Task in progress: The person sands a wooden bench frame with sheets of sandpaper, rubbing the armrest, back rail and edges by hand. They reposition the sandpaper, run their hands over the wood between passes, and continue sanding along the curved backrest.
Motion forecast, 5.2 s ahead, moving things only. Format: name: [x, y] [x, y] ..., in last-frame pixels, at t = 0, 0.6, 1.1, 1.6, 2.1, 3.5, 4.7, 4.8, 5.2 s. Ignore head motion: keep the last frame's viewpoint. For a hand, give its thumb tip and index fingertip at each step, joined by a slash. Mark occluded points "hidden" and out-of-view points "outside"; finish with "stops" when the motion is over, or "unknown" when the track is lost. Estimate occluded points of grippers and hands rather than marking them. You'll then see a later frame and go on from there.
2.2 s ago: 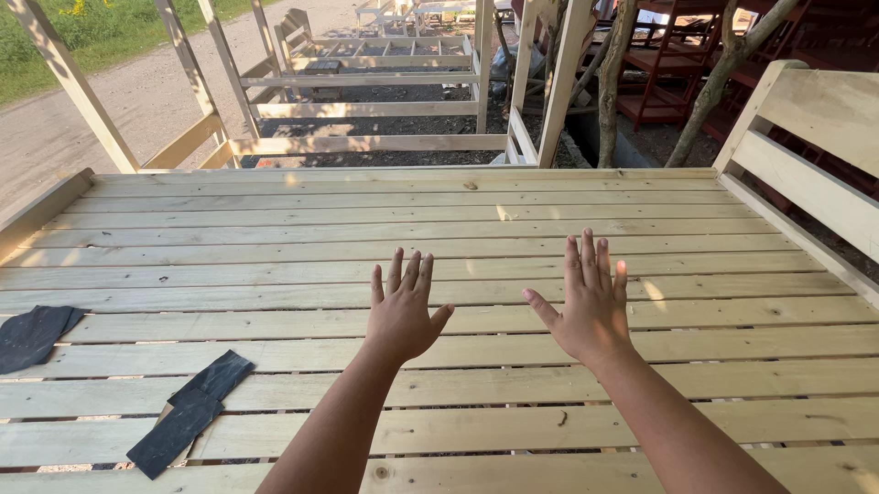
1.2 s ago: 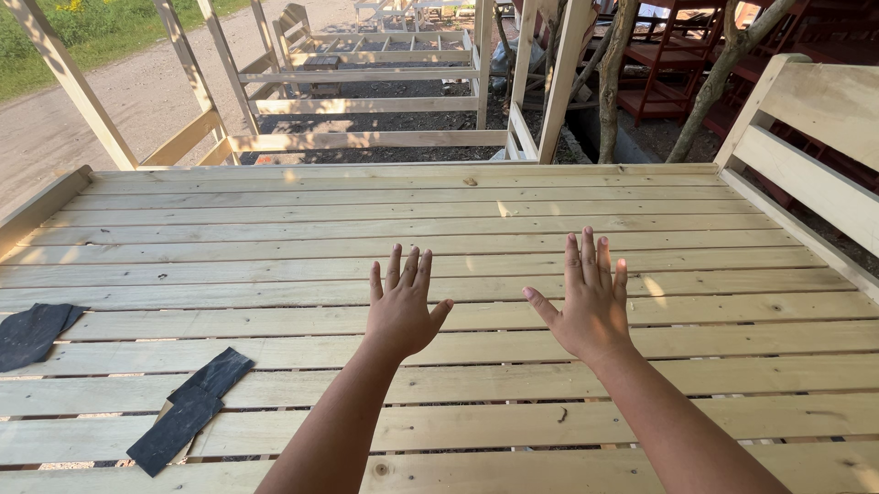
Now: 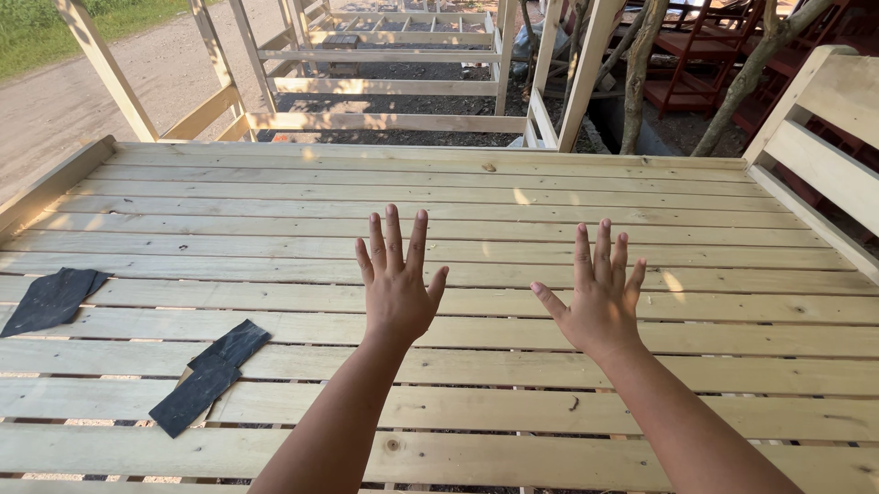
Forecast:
long dark sandpaper strip: [210, 376] [210, 376] [253, 367] [374, 349] [451, 340] hidden hidden hidden hidden
small tan-backed sandpaper sheet: hidden hidden hidden [409, 419] [531, 407] outside outside outside outside
left hand: [443, 268]/[419, 214] [294, 355]/[278, 313] [274, 382]/[244, 355] [384, 347]/[384, 348] [471, 337]/[458, 310] outside outside outside outside
right hand: [534, 287]/[584, 227] [426, 348]/[454, 285] [398, 380]/[422, 318] [407, 385]/[406, 392] [550, 408]/[542, 403] outside outside outside outside

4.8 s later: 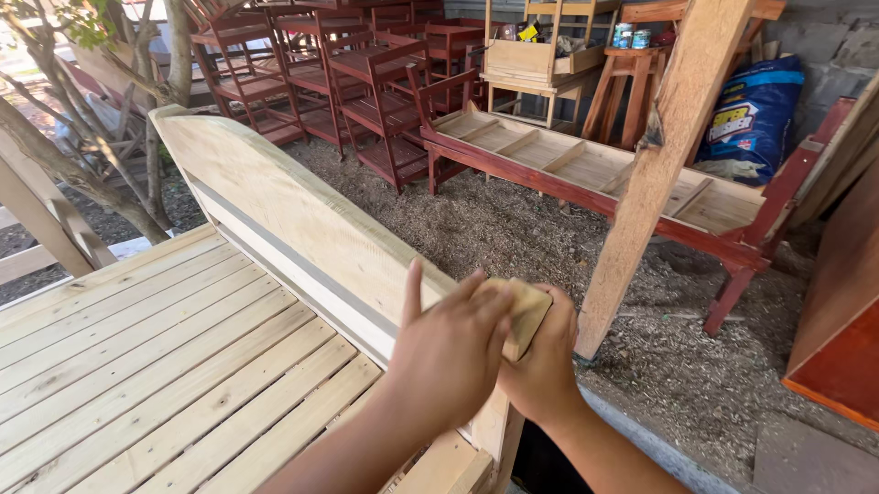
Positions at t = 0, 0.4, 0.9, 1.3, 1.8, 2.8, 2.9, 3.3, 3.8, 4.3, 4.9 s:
small tan-backed sandpaper sheet: [519, 313] [518, 313] [512, 311] [505, 311] [508, 313] [522, 292] [524, 294] [522, 298] [524, 288] [517, 308] [555, 221]
left hand: [511, 315]/[516, 285] [508, 299]/[501, 279] [509, 297]/[499, 279] [497, 321]/[488, 285] [523, 343]/[490, 288] [539, 332]/[502, 286] [535, 333]/[501, 290] [537, 329]/[496, 283] [540, 305]/[509, 271] [504, 305]/[497, 280] [507, 220]/[507, 199]
right hand: [477, 336]/[536, 286] [465, 341]/[529, 288] [478, 322]/[527, 283] [471, 325]/[520, 284] [458, 342]/[520, 293] [457, 349]/[492, 292] [460, 349]/[498, 291] [464, 352]/[534, 292] [464, 349]/[507, 301] [457, 361]/[534, 287] [561, 235]/[547, 182]

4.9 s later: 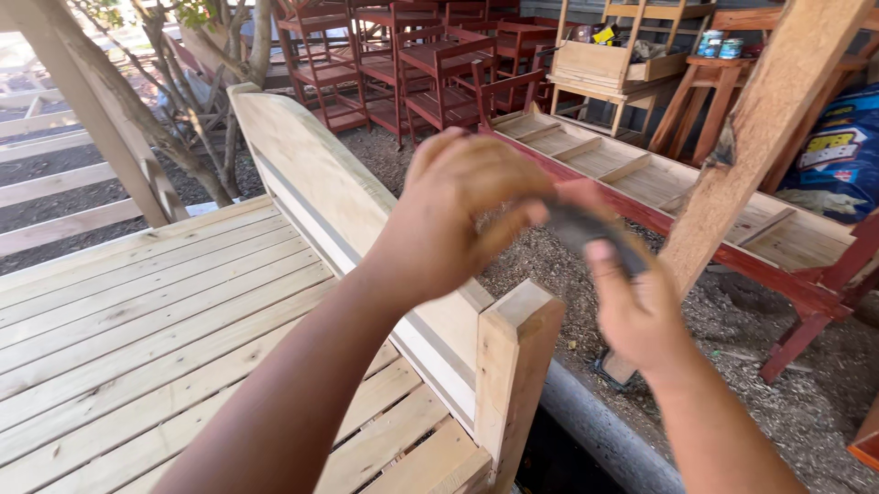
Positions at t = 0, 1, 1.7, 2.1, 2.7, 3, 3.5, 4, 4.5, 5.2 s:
small tan-backed sandpaper sheet: [584, 228] [529, 290] [547, 298] [545, 303] [484, 280] [510, 307] [495, 293] [482, 284] [468, 273] [493, 296]
left hand: [530, 220]/[535, 199] [495, 259]/[501, 256] [502, 258]/[505, 258] [496, 257]/[500, 245] [450, 259]/[396, 229] [422, 257]/[373, 226] stops
right hand: [591, 244]/[583, 187] [550, 313]/[547, 287] [559, 284]/[546, 279] [564, 312]/[552, 284] [502, 276]/[482, 262] [526, 310]/[502, 279] [508, 294]/[481, 263] [494, 286]/[472, 258] [487, 281]/[465, 256] [505, 324]/[491, 283]

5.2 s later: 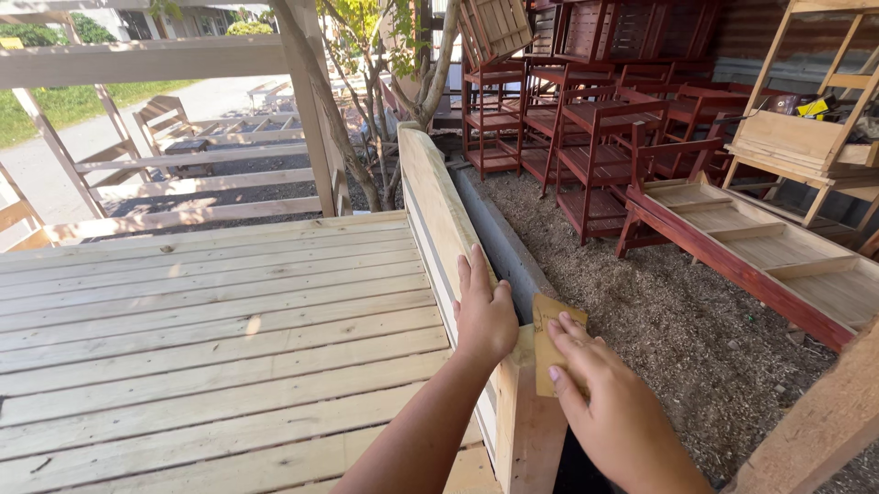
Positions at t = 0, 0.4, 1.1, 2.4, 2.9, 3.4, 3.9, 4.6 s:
small tan-backed sandpaper sheet: [554, 340] [544, 324] [539, 336] [531, 352] [537, 356] [573, 345] [507, 355] [568, 359]
left hand: [501, 284]/[471, 247] [505, 284]/[474, 247] [501, 282]/[478, 249] [505, 282]/[499, 254] [501, 283]/[495, 255] [501, 285]/[496, 257] [492, 321]/[486, 266] [569, 396]/[573, 331]
right hand: [557, 372]/[556, 328] [538, 336]/[545, 303] [538, 321]/[551, 280] [518, 344]/[518, 294] [521, 352]/[525, 298] [551, 336]/[558, 286] [478, 392]/[567, 304] [581, 363]/[551, 339]

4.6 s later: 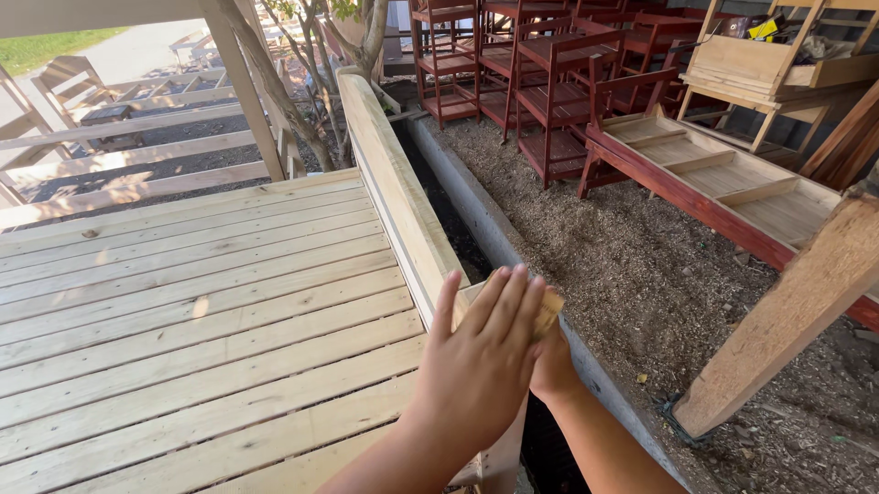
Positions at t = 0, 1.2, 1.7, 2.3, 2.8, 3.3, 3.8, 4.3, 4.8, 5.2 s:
small tan-backed sandpaper sheet: [529, 310] [514, 309] [527, 316] [537, 319] [520, 315] [525, 305] [538, 306] [535, 311] [560, 292] [546, 304]
left hand: [532, 346]/[532, 281] [488, 363]/[518, 287] [507, 354]/[532, 276] [500, 343]/[544, 290] [477, 344]/[525, 293] [507, 332]/[527, 286] [490, 338]/[535, 287] [483, 345]/[528, 290] [514, 327]/[553, 267] [537, 298]/[537, 260]

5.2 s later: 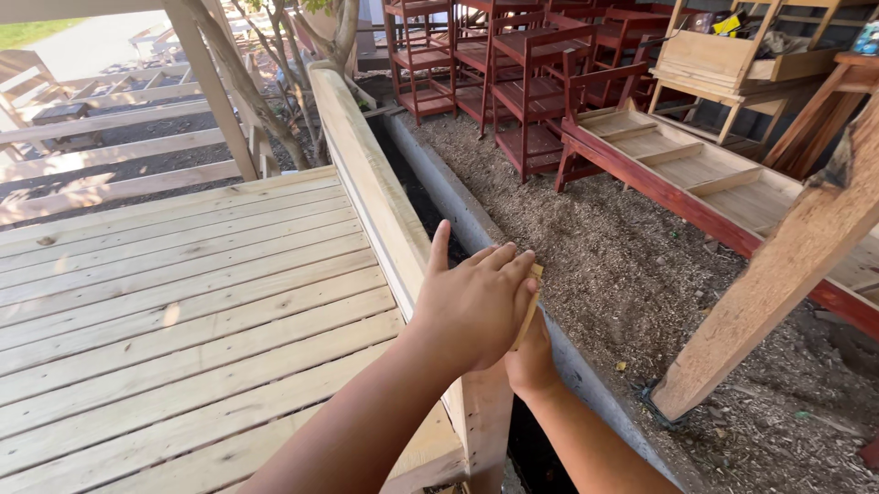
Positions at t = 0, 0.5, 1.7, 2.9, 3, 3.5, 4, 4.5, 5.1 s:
small tan-backed sandpaper sheet: [529, 299] [527, 282] [496, 284] [488, 287] [481, 291] [487, 287] [487, 286] [491, 284] [498, 303]
left hand: [520, 293]/[518, 255] [522, 295]/[507, 259] [490, 300]/[491, 262] [475, 303]/[488, 265] [464, 311]/[482, 266] [475, 310]/[487, 260] [477, 306]/[481, 262] [492, 295]/[491, 251] [502, 281]/[499, 285]

